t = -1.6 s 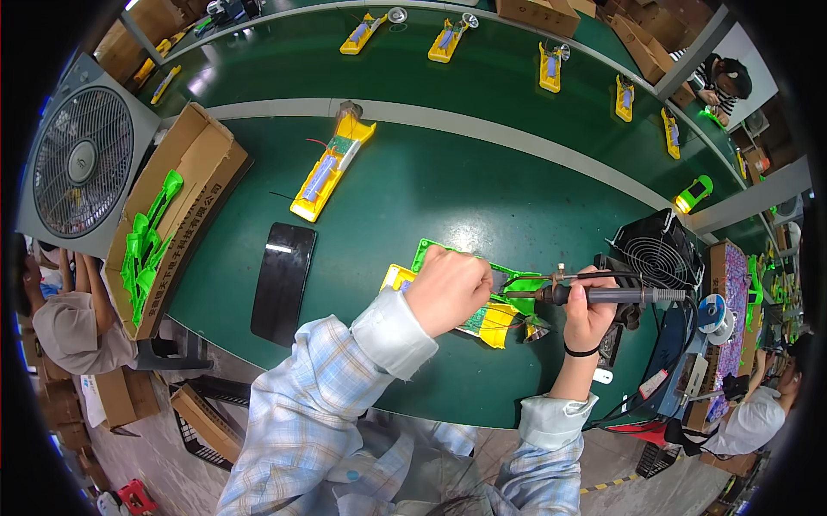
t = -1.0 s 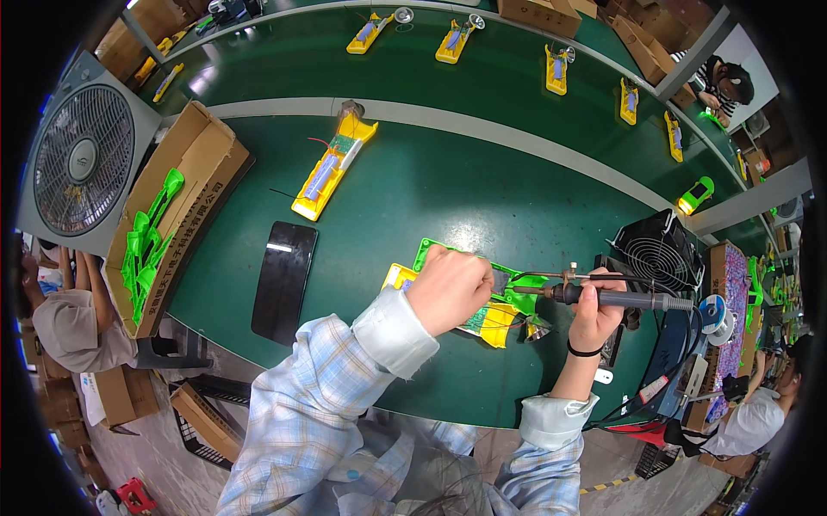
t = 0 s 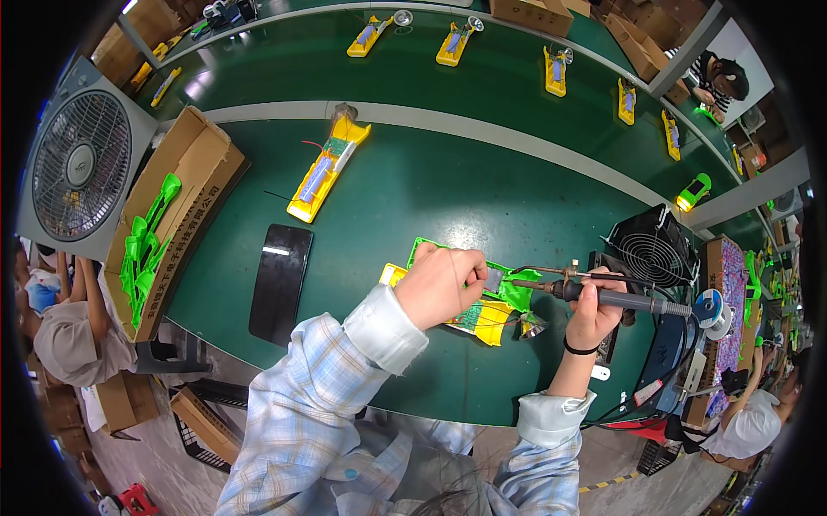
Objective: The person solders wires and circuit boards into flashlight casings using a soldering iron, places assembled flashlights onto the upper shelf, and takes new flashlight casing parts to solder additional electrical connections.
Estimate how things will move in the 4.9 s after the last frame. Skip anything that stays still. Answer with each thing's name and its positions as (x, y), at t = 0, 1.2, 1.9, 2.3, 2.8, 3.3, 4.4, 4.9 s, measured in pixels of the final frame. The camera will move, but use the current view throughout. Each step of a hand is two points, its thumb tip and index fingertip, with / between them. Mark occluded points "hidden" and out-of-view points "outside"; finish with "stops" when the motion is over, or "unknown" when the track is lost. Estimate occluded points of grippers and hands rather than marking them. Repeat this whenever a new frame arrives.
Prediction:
soldering iron: (603, 295) (613, 303) (574, 229) (549, 238) (529, 244) (527, 243) (511, 241) (507, 241)
left hand: (476, 282)/(476, 280) (467, 289)/(463, 286) (414, 263)/(413, 252) (407, 262)/(406, 253) (402, 261)/(402, 259) (399, 259)/(398, 261) (395, 263)/(396, 265) (393, 262)/(395, 264)
right hand: (585, 285)/(591, 283) (602, 291)/(606, 287) (554, 217)/(557, 218) (522, 232)/(525, 229) (504, 238)/(509, 235) (502, 237)/(504, 238) (487, 239)/(491, 239) (480, 239)/(488, 238)

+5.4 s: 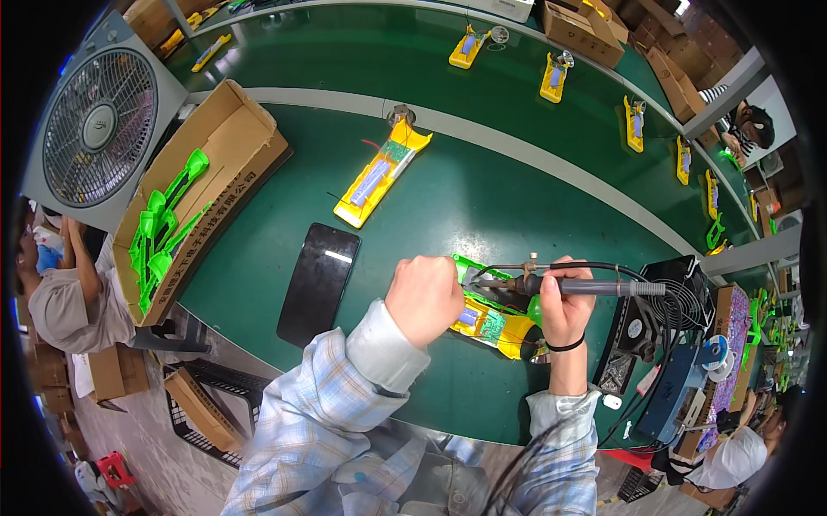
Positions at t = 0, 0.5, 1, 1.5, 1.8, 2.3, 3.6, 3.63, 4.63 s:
soldering iron: (569, 286) (566, 285) (606, 296) (618, 306) (624, 305) (646, 309) (635, 329) (635, 326) (630, 320)
green flashlight cover: (496, 289) (496, 289) (496, 289) (496, 289) (496, 289) (520, 297) (625, 149) (620, 148) (633, 156)
yellow flashlight casing with battery: (481, 321) (481, 321) (481, 321) (481, 321) (481, 321) (485, 335) (620, 161) (620, 158) (633, 170)
yellow flashlight casing with battery: (554, 80) (554, 80) (554, 80) (554, 80) (554, 80) (554, 80) (554, 80) (554, 80) (586, 157)
right hand: (539, 279)/(544, 274) (536, 280)/(542, 275) (587, 286)/(592, 281) (609, 294)/(612, 291) (614, 293)/(616, 289) (641, 294)/(635, 291) (631, 313)/(636, 314) (630, 312)/(635, 314) (626, 305)/(629, 305)

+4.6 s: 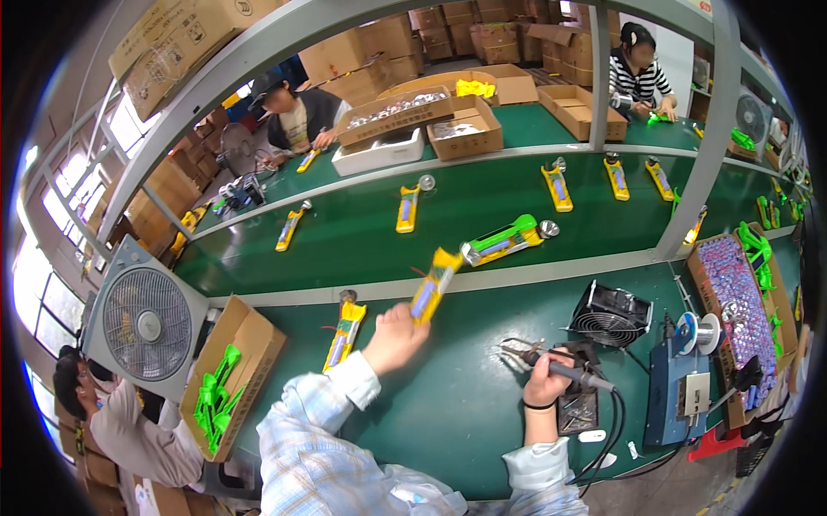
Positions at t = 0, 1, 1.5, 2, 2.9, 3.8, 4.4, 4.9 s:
soldering iron: (558, 369) (553, 373) (561, 357) (563, 357) (553, 358) (538, 368) stops
yellow flashlight casing with battery: (434, 286) (432, 337) (432, 337) (438, 332) (438, 387) stops
yellow flashlight casing with battery: (407, 209) (414, 213) (398, 317) (391, 329) stops
left hand: (434, 328)/(416, 314) (421, 230)/(403, 229) (395, 350)/(375, 329) (436, 354)/(419, 334) (442, 383)/(443, 380) (439, 388)/(430, 387) stops
right hand: (546, 360)/(552, 357) (538, 364)/(545, 362) (545, 349)/(547, 349) (550, 350)/(550, 348) (548, 351)/(543, 351) (531, 363)/(532, 361) (520, 371)/(523, 367) (520, 370)/(524, 368)

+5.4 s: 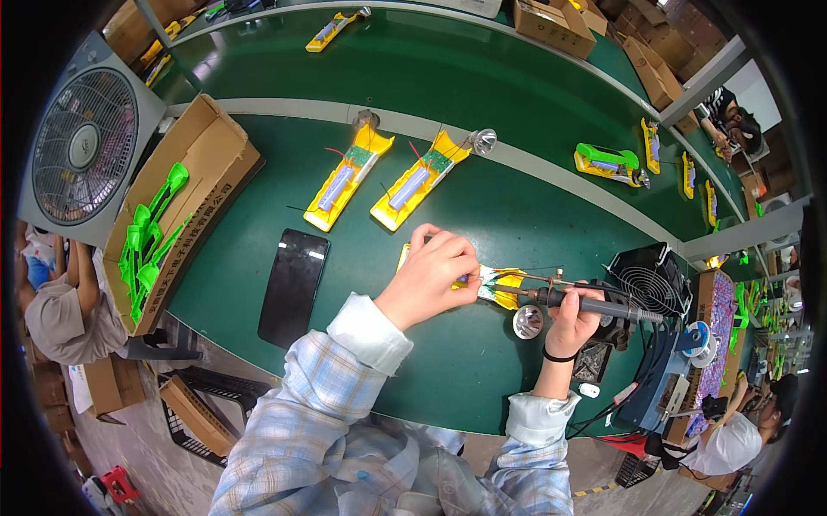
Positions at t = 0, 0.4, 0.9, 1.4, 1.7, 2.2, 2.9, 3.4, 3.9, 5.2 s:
soldering iron: (581, 303) (590, 306) (592, 307) (590, 305) (591, 307) (591, 306) (581, 303) (581, 303) (592, 308) (604, 299)
yellow flashlight casing with battery: (470, 280) (468, 280) (467, 278) (467, 278) (473, 279) (474, 281) (470, 280) (471, 281) (472, 282) (479, 336)
left hand: (469, 281)/(464, 279) (469, 282)/(463, 279) (428, 259)/(438, 249) (444, 280)/(448, 264) (460, 279)/(461, 273) (466, 294)/(463, 292) (466, 289)/(462, 289) (467, 289)/(463, 290) (467, 289)/(463, 290) (174, 245)/(172, 235)
right hand: (567, 294)/(569, 292) (578, 297)/(580, 294) (583, 296)/(583, 293) (583, 296)/(583, 293) (583, 294)/(583, 293) (583, 296)/(581, 294) (572, 293)/(573, 292) (570, 293)/(571, 292) (578, 298)/(581, 295) (600, 284)/(590, 283)

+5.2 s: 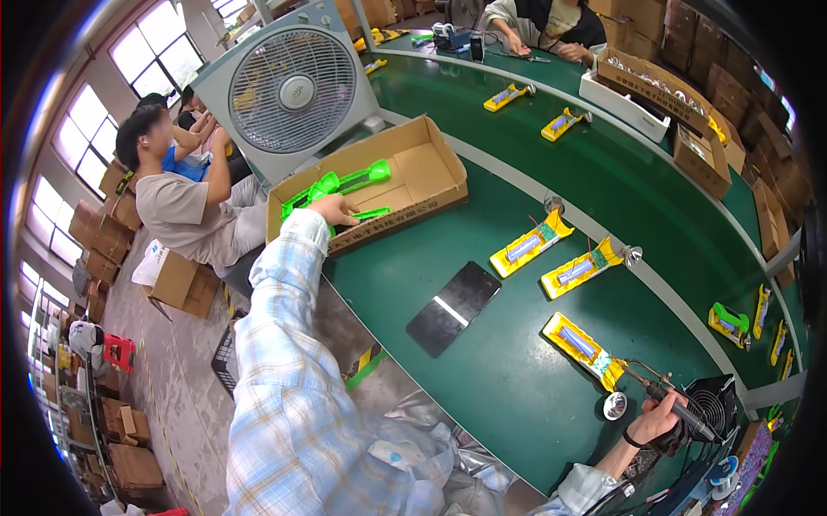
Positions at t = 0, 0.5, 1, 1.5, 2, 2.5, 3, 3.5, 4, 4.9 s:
soldering iron: (675, 408) (670, 402) (679, 421) (684, 421) (682, 423) (684, 421) (684, 422) (684, 421) (677, 414) (678, 378)
green flashlight cover: (351, 215) (346, 148) (591, 359) (592, 381) (614, 339) (607, 336) (603, 359) (596, 354) stops
left hand: (355, 220)/(355, 211) (343, 156)/(339, 153) (562, 353)/(587, 339) (567, 378)/(589, 360) (612, 333)/(626, 360) (585, 342)/(595, 320) (602, 370)/(612, 363) (597, 395)/(599, 384) (588, 369)/(587, 367) (587, 368)/(587, 366)
right hand: (677, 394)/(669, 393) (669, 391)/(667, 390) (682, 407)/(680, 407) (687, 408)/(684, 408) (687, 411)/(683, 411) (689, 408)/(684, 409) (688, 411)/(686, 411) (688, 409)/(686, 409) (679, 401)/(676, 401) (667, 368)/(668, 369)

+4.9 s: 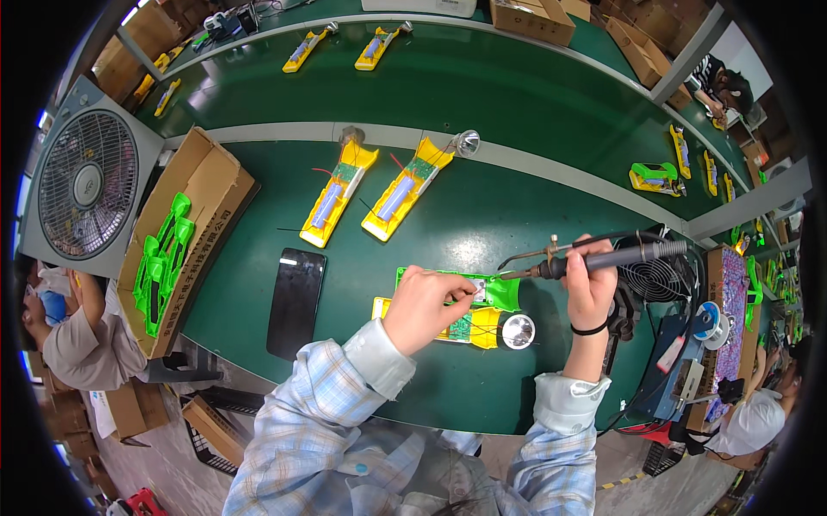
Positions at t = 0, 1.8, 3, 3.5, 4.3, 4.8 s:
soldering iron: (589, 262) (545, 242) (576, 244) (590, 248) (621, 251) (604, 249)
left hand: (467, 297)/(466, 294) (462, 299)/(465, 300) (462, 298)/(464, 299) (461, 299)/(463, 300) (473, 329)/(479, 315) (451, 323)/(453, 316)
right hand: (568, 258)/(571, 257) (525, 251)/(532, 250) (554, 246)/(558, 249) (569, 249)/(572, 253) (605, 246)/(603, 248) (587, 245)/(586, 250)

